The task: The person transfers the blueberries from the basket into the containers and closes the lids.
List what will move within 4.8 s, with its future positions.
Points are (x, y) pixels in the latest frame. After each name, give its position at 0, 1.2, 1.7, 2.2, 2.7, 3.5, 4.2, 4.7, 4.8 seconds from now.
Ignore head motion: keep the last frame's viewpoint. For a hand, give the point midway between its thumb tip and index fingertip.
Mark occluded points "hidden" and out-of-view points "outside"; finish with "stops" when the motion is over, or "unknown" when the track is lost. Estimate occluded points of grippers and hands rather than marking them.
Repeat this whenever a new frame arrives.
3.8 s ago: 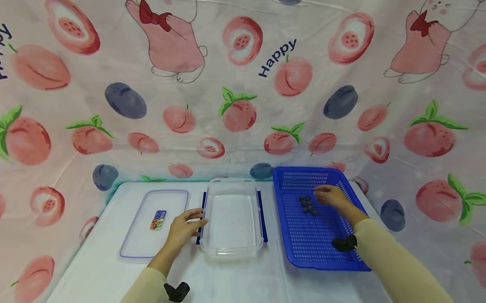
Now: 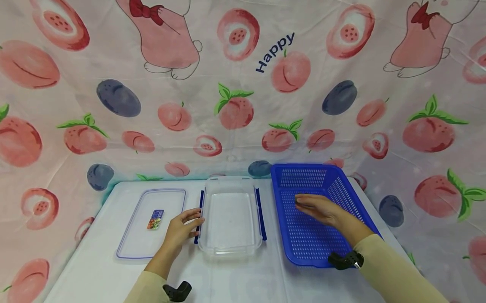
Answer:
dark blueberry: hidden (260, 204) (249, 205) (240, 208) (231, 213) (223, 220) (210, 227) stops
right hand: (298, 199) (261, 201) (251, 204) (242, 207) (234, 211) (223, 219) (223, 216) (263, 186) (274, 184)

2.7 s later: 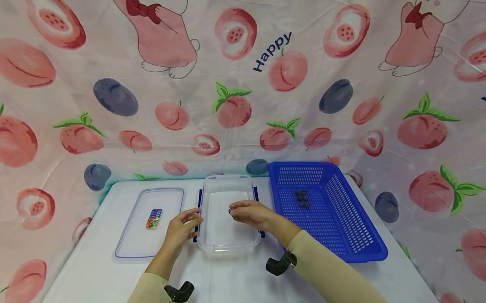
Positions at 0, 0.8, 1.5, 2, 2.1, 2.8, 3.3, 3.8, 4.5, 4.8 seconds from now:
dark blueberry: (230, 211) (221, 218) (209, 226) stops
right hand: (233, 210) (222, 217) (222, 214) (261, 185) (272, 182) (311, 196) (311, 203) (309, 204) (310, 203) (313, 201)

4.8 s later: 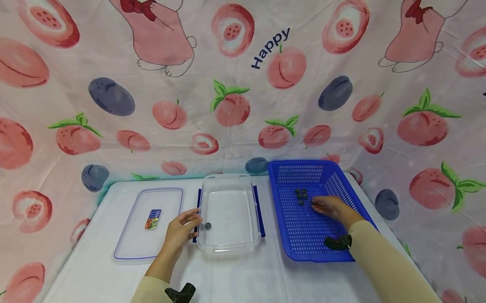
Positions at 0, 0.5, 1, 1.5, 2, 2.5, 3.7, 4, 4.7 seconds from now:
dark blueberry: (312, 204) (309, 202) (300, 199) (289, 200) (278, 202) (267, 203) (239, 211) (233, 215) (224, 218)
right hand: (313, 200) (311, 197) (301, 195) (288, 199) (281, 200) (270, 201) (242, 210) (236, 213) (226, 217)

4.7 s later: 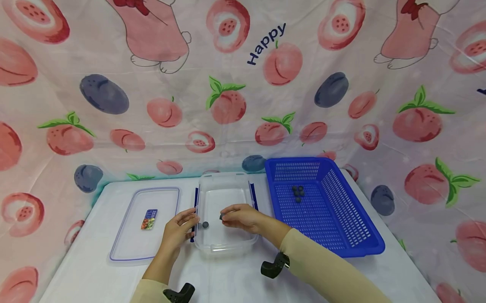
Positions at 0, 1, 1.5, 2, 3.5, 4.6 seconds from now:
dark blueberry: (221, 217) (218, 222) (211, 221) stops
right hand: (223, 216) (219, 222) (222, 211) (279, 168) (300, 197) (298, 199)

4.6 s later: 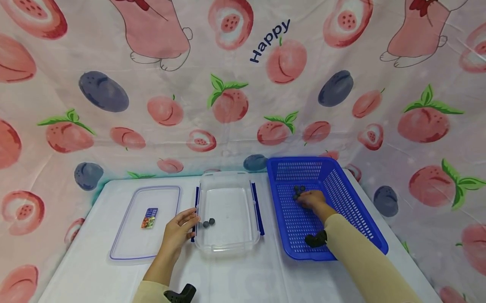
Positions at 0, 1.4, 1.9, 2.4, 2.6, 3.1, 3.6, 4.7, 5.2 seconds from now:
dark blueberry: (297, 199) (293, 196) (295, 198) (298, 202) (298, 201) (296, 198) hidden (265, 199) (255, 199)
right hand: (300, 199) (296, 197) (298, 198) (299, 198) (300, 197) (298, 195) (289, 196) (267, 199) (258, 199)

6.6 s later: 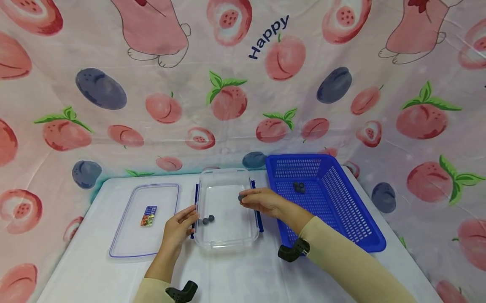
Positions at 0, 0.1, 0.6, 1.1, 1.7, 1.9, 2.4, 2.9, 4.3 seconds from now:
dark blueberry: (241, 198) (240, 198) (236, 198) (227, 201) (221, 205) (221, 207) (223, 212) stops
right hand: (243, 197) (243, 197) (238, 198) (230, 200) (223, 205) (222, 207) (223, 211) (224, 214) (299, 170)

